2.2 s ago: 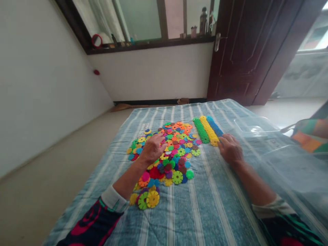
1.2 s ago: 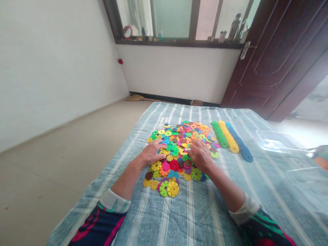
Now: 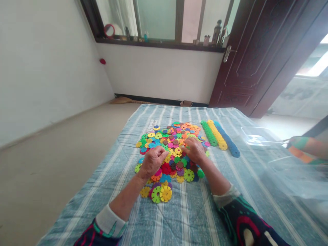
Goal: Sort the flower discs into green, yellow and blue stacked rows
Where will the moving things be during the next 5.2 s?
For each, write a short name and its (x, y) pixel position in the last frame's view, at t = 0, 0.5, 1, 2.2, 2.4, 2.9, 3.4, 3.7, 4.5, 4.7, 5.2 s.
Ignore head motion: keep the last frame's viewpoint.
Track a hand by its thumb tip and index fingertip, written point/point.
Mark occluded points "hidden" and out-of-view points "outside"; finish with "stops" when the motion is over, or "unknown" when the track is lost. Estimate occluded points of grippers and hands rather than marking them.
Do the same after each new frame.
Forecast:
small yellow flower disc: (183, 147) (180, 147) (225, 143) (221, 140) (221, 141) (228, 146) (228, 146) hidden hidden hidden hidden
small yellow flower disc: hidden hidden hidden hidden hidden hidden (192, 154) (231, 141) (228, 151) stops
left hand: (168, 152)/(164, 157) (169, 151)/(165, 155) (170, 150)/(165, 154) (170, 153)/(166, 155) (169, 152)/(165, 155) (177, 154)/(175, 157) (179, 155)/(178, 157) (176, 153)/(176, 156) (170, 153)/(169, 155) (170, 157)/(169, 160) (169, 182)/(169, 180)
right hand: (182, 147)/(183, 146) (176, 148)/(180, 149) (226, 141)/(223, 142) (218, 144)/(215, 143) (218, 143)/(215, 143) (185, 154)/(185, 154) (191, 153)/(190, 156) (231, 140)/(227, 143) (225, 140)/(222, 140) (211, 145)/(209, 146) (181, 172)/(182, 177)

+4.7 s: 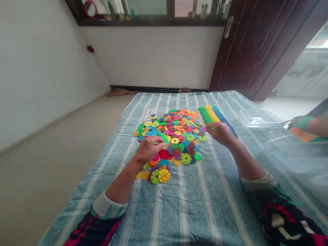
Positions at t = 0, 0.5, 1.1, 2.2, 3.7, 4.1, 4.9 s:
large yellow flower disc: (164, 176) (164, 176) (164, 176) hidden (223, 135) stops
left hand: (166, 144)/(164, 147) (165, 167)/(165, 165) (157, 148)/(158, 148) (159, 146)/(157, 147) (152, 143)/(153, 144) (161, 149)/(160, 144) (148, 140)/(151, 142)
right hand: (207, 130)/(205, 131) (176, 157)/(178, 161) (170, 170)/(170, 167) unknown

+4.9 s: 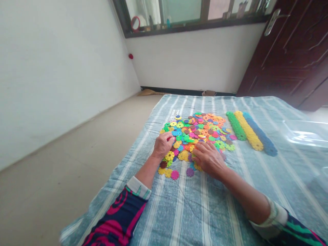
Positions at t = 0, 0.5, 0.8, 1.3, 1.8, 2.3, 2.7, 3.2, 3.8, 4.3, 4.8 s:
small yellow flower disc: hidden hidden hidden (202, 138) (263, 135) (259, 138) (259, 146) (259, 146) (259, 146) hidden hidden
small yellow flower disc: hidden hidden hidden hidden hidden hidden hidden (182, 155) (170, 143) (215, 143) (257, 142)
left hand: (173, 138)/(175, 139) (173, 137)/(175, 140) (174, 137)/(175, 139) (174, 135)/(173, 137) (173, 135)/(173, 135) (174, 135)/(173, 136) (174, 137)/(174, 139) (171, 136)/(173, 136) (170, 133)/(171, 134) stops
right hand: (193, 157)/(193, 156) (196, 151)/(199, 152) (194, 147)/(193, 148) (202, 140)/(201, 141) (261, 135)/(256, 135) (257, 138)/(252, 137) (251, 135)/(246, 134) (183, 157)/(184, 163) (171, 154)/(170, 157) unknown

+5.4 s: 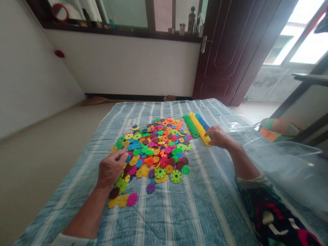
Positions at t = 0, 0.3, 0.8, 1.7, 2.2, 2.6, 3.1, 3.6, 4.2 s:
small yellow flower disc: hidden hidden hidden hidden hidden hidden (163, 149) (149, 152) (154, 150)
left hand: (127, 154)/(128, 153) (127, 154)/(129, 154) (127, 157)/(130, 157) (117, 154)/(120, 152) (119, 162)/(115, 167) (121, 176)/(115, 178) (126, 171)/(120, 173) (143, 154)/(141, 158) (151, 151)/(151, 151)

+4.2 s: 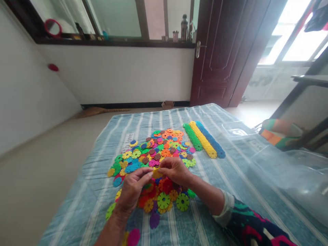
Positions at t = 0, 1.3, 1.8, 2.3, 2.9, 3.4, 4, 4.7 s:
small yellow flower disc: (157, 173) (213, 151) (213, 153) hidden hidden (214, 154) (214, 154) hidden
small yellow flower disc: (155, 173) (165, 176) (165, 177) (166, 177) (168, 178) (177, 183) (219, 151) (214, 154)
left hand: (154, 173)/(154, 171) (167, 177)/(164, 180) (167, 178)/(164, 180) (167, 178)/(164, 180) (169, 179)/(167, 182) (176, 184)/(179, 188) (174, 183)/(178, 184) (174, 182)/(176, 182)
right hand: (158, 171)/(160, 173) (213, 149)/(208, 150) (216, 151)/(211, 152) unknown

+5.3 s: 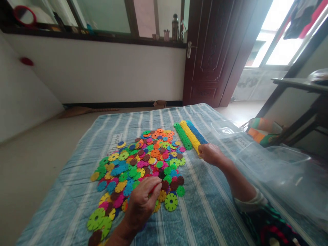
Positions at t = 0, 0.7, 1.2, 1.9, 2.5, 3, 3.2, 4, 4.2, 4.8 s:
small yellow flower disc: hidden hidden hidden hidden (145, 180) (144, 181) (147, 179) (197, 154) (205, 150) (203, 154)
left hand: (160, 185)/(163, 183) (155, 184)/(154, 179) (147, 182)/(152, 183) (139, 184)/(142, 181) (144, 185)/(146, 185) (141, 182)/(146, 175) (146, 178)/(149, 174) (162, 184)/(164, 181) stops
right hand: (201, 155)/(200, 156) (168, 181)/(166, 180) (167, 184)/(166, 188) (165, 186)/(165, 189) (166, 185)/(166, 188) (166, 185)/(166, 188) (165, 183)/(163, 183) (197, 151)/(195, 156) (210, 148)/(207, 150) (206, 151)/(202, 153)

